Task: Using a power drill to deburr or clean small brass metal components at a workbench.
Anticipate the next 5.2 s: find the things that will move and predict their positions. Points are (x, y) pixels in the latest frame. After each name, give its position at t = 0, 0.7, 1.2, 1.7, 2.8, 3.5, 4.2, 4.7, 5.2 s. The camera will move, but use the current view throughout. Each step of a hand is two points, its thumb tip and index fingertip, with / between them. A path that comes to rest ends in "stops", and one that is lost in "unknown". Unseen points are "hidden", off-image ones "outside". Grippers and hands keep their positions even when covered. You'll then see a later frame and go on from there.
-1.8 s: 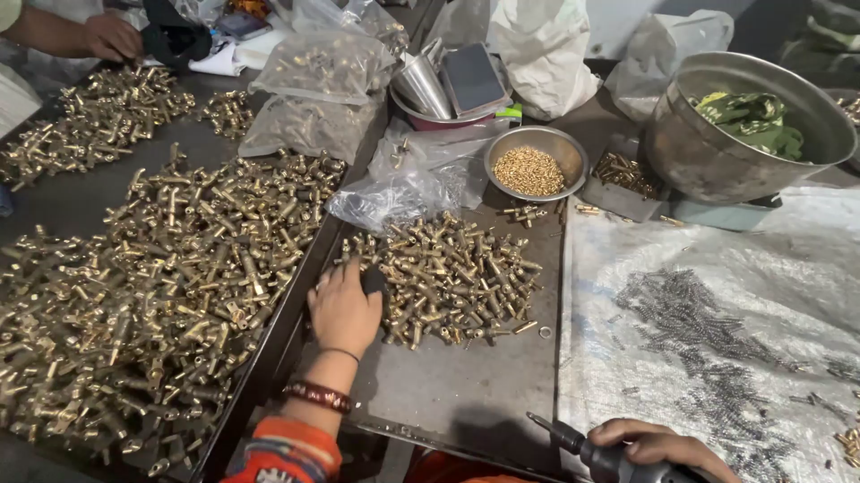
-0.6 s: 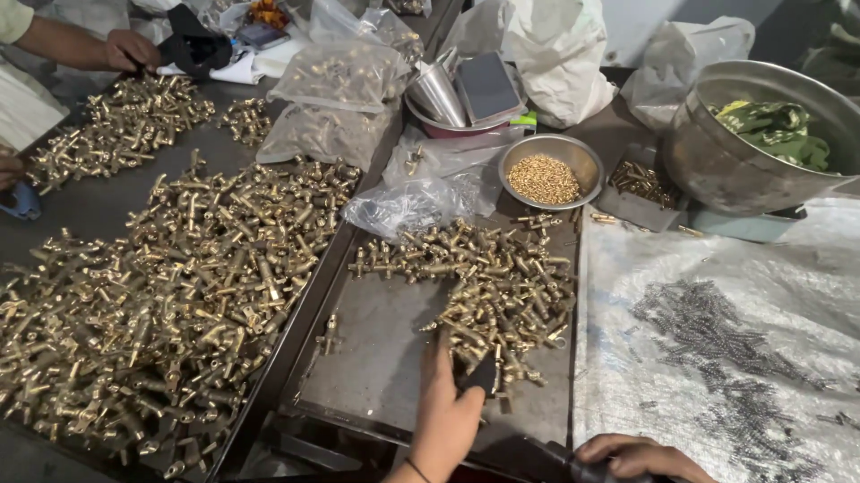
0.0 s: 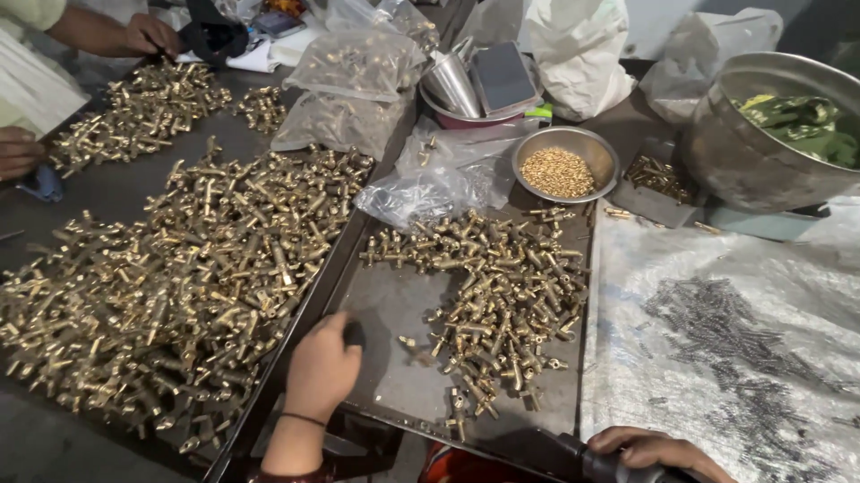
grey and black power drill: (621, 468) (662, 482) outside outside (745, 469) (738, 478) (689, 478) (684, 476) outside
small brass fitting: (344, 335) (434, 373) (552, 413) (548, 420) (553, 432) (551, 431) hidden hidden hidden
small brass fitting: hidden hidden hidden hidden hidden hidden hidden (414, 326) (545, 417)
left hand: (351, 334)/(343, 310) (437, 370)/(450, 348) (550, 383)/(578, 410) (546, 374)/(572, 403) (548, 398)/(574, 404) (547, 399)/(575, 402) (416, 329)/(416, 290) (397, 339)/(404, 313) (550, 387)/(561, 395)
right hand: (674, 474)/(629, 465) outside/(643, 459) outside/(704, 480) outside/(712, 460) (725, 464)/(686, 420) (699, 481)/(686, 426) outside/(662, 435) (694, 474)/(657, 441) outside/(690, 468)

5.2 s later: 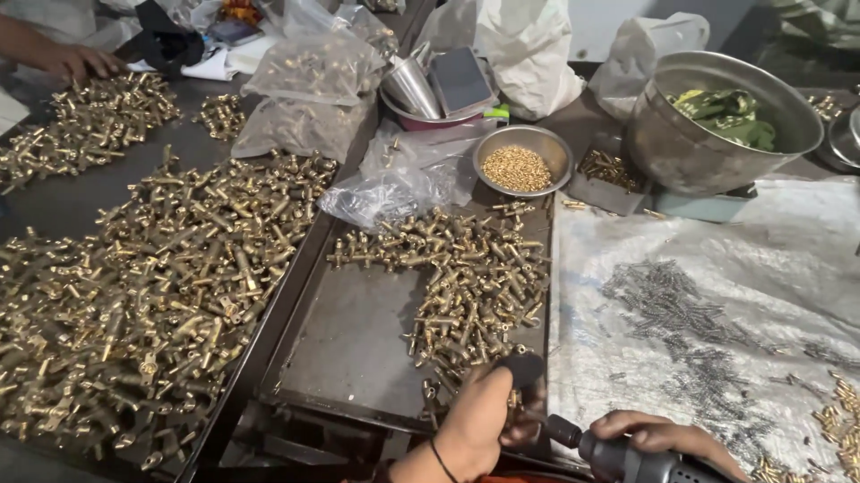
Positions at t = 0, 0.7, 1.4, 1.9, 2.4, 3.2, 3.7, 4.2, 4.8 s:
grey and black power drill: (648, 467) (648, 470) (636, 471) (625, 468) (621, 468) (655, 477) (624, 476) (576, 467) (576, 458)
small brass fitting: (515, 400) (520, 401) (469, 359) hidden hidden hidden hidden hidden hidden
small brass fitting: hidden hidden hidden hidden (410, 353) (524, 397) (526, 407) (532, 422) hidden
left hand: (518, 371)/(529, 378) (520, 368)/(538, 383) (477, 360)/(475, 375) (403, 348)/(401, 305) (385, 376)/(407, 337) (530, 362)/(550, 396) (530, 366)/(552, 393) (540, 389)/(557, 407) (301, 288)/(328, 260)
right hand: (694, 467)/(648, 435) (689, 480)/(650, 453) (684, 473)/(634, 449) (652, 465)/(624, 455) (654, 468)/(622, 449) outside/(660, 457) outside/(645, 469) (734, 474)/(708, 456) (652, 466)/(638, 456)

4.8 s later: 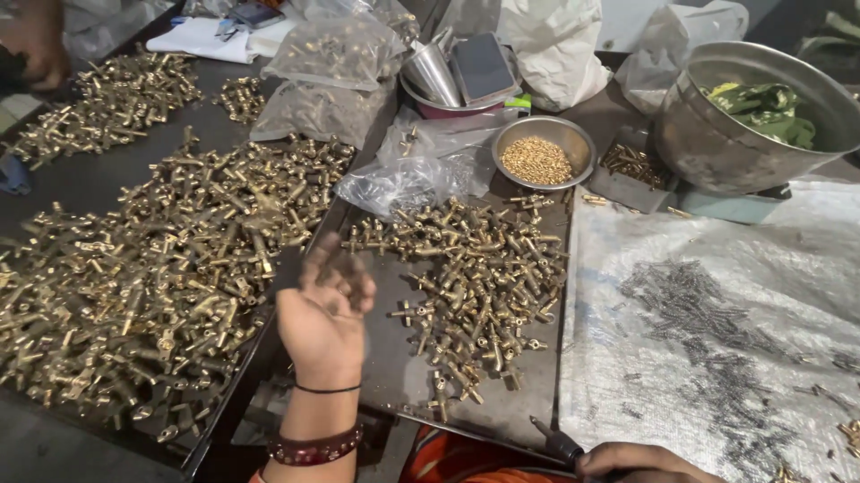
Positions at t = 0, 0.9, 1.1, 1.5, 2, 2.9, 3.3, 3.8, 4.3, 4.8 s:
grey and black power drill: (585, 462) (592, 471) (624, 472) (650, 476) (658, 479) (635, 477) (641, 472) (663, 478) stops
small brass fitting: (406, 313) (396, 307) (472, 369) (514, 399) (519, 413) hidden hidden hidden hidden hidden
small brass fitting: hidden hidden hidden (424, 338) (424, 338) (411, 354) (407, 360) (524, 407) (520, 408) (530, 428)
left hand: (315, 280)/(343, 252) (381, 309)/(387, 295) (473, 343)/(485, 333) (523, 363)/(546, 404) (529, 369)/(554, 398) (401, 356)/(422, 326) (409, 347)/(420, 332) (529, 379)/(553, 406) (531, 367)/(563, 398) (538, 397)/(566, 409)
right hand: (663, 476)/(649, 464) outside outside/(634, 474) (706, 480)/(656, 456) (702, 473)/(668, 448) (679, 473)/(631, 454) (677, 462)/(644, 446) (700, 480)/(650, 443) (702, 475)/(668, 450) (712, 480)/(655, 448)

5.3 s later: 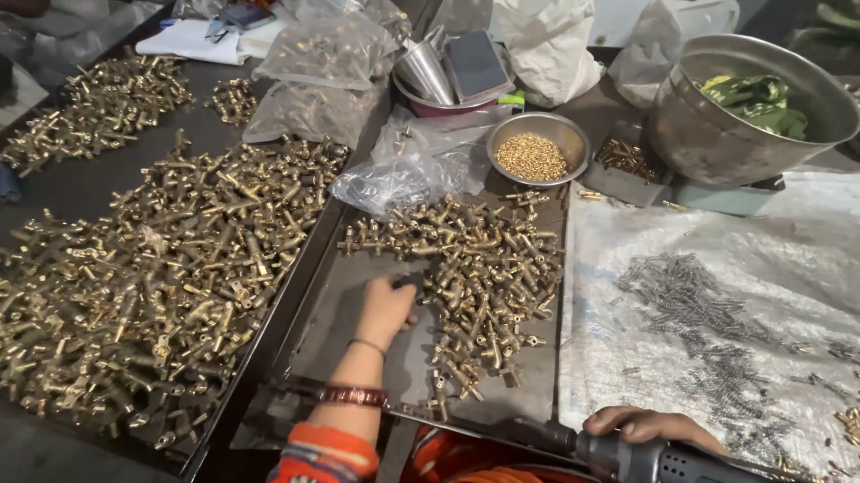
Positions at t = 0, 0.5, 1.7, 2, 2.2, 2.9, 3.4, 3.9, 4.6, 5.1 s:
grey and black power drill: (652, 462) (654, 457) (671, 463) (668, 465) (665, 470) (657, 457) (647, 453) (666, 451) (642, 468) (585, 466)
small brass fitting: (414, 284) (410, 301) (527, 392) (528, 397) (530, 403) hidden hidden hidden hidden hidden
small brass fitting: hidden hidden (433, 306) (433, 306) (433, 306) (419, 308) (410, 310) (507, 375) (521, 394) (527, 409)
left hand: (411, 286)/(411, 280) (406, 282)/(420, 268) (524, 348)/(552, 371) (528, 358)/(553, 374) (531, 372)/(557, 377) (413, 320)/(417, 292) (378, 321)/(394, 295) (514, 352)/(522, 353) (531, 364)/(551, 382) (546, 384)/(565, 408)
right hand: (690, 457)/(634, 432) (703, 452)/(641, 430) (709, 461)/(668, 435) (711, 465)/(667, 436) (705, 471)/(659, 442) (660, 461)/(634, 420) (654, 461)/(624, 419) (694, 446)/(670, 406) outside/(642, 456) outside

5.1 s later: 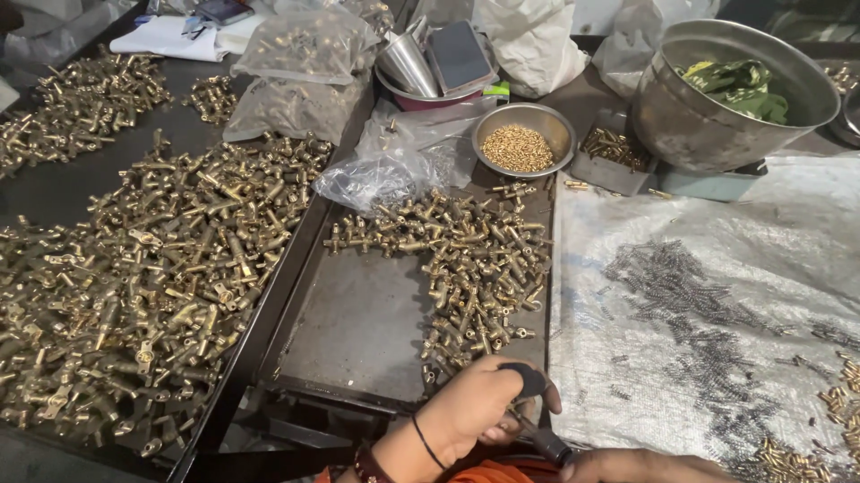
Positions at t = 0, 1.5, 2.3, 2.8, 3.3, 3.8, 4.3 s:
grey and black power drill: (575, 463) (617, 466) (647, 462) (666, 449) (666, 439) (654, 440) (644, 439)
small brass fitting: hidden (472, 374) (499, 394) (511, 397) (425, 310) hidden hidden
small brass fitting: hidden hidden hidden hidden hidden (436, 385) (339, 337)
left hand: (533, 382)/(552, 407) (476, 345)/(476, 351) (496, 343)/(527, 373) (502, 372)/(530, 366) (414, 325)/(432, 308) (393, 416)/(434, 402) (339, 364)/(354, 340)
right hand: outside outside/(621, 459) (697, 461)/(645, 434) (643, 473)/(648, 411) (643, 464)/(650, 403) (627, 462)/(635, 402) (613, 462)/(621, 404)

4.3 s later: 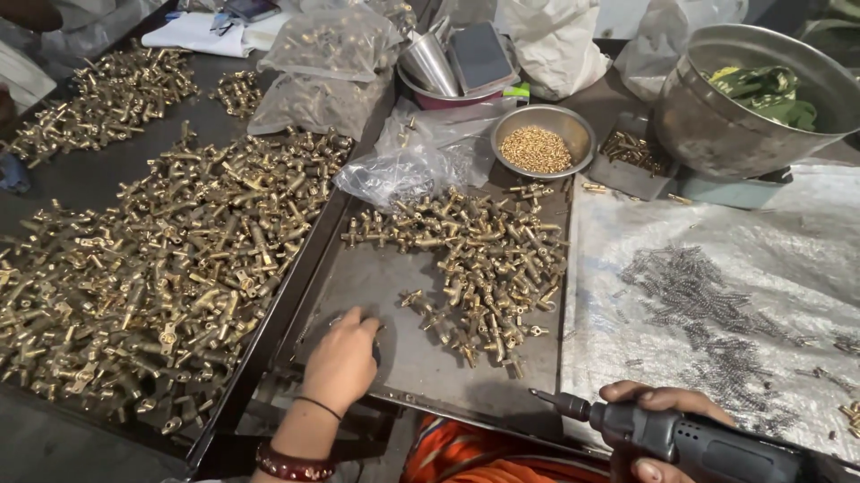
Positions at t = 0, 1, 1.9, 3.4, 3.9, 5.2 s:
grey and black power drill: (669, 435) (671, 448) (714, 418) (672, 435) (678, 442) (623, 464)
small brass fitting: (360, 323) (526, 375) (538, 386) hidden hidden hidden
small brass fitting: (414, 301) (414, 301) (414, 301) (412, 306) (521, 378) (534, 380)
left hand: (360, 350)/(375, 328) (534, 347)/(553, 378) (540, 339)/(568, 361) (397, 312)/(409, 294) (531, 345)/(548, 378) (540, 353)/(564, 374)
right hand: (636, 456)/(646, 400) (721, 449)/(664, 417) (695, 421)/(664, 376) (630, 460)/(633, 398) (669, 456)/(664, 404) outside/(645, 477)

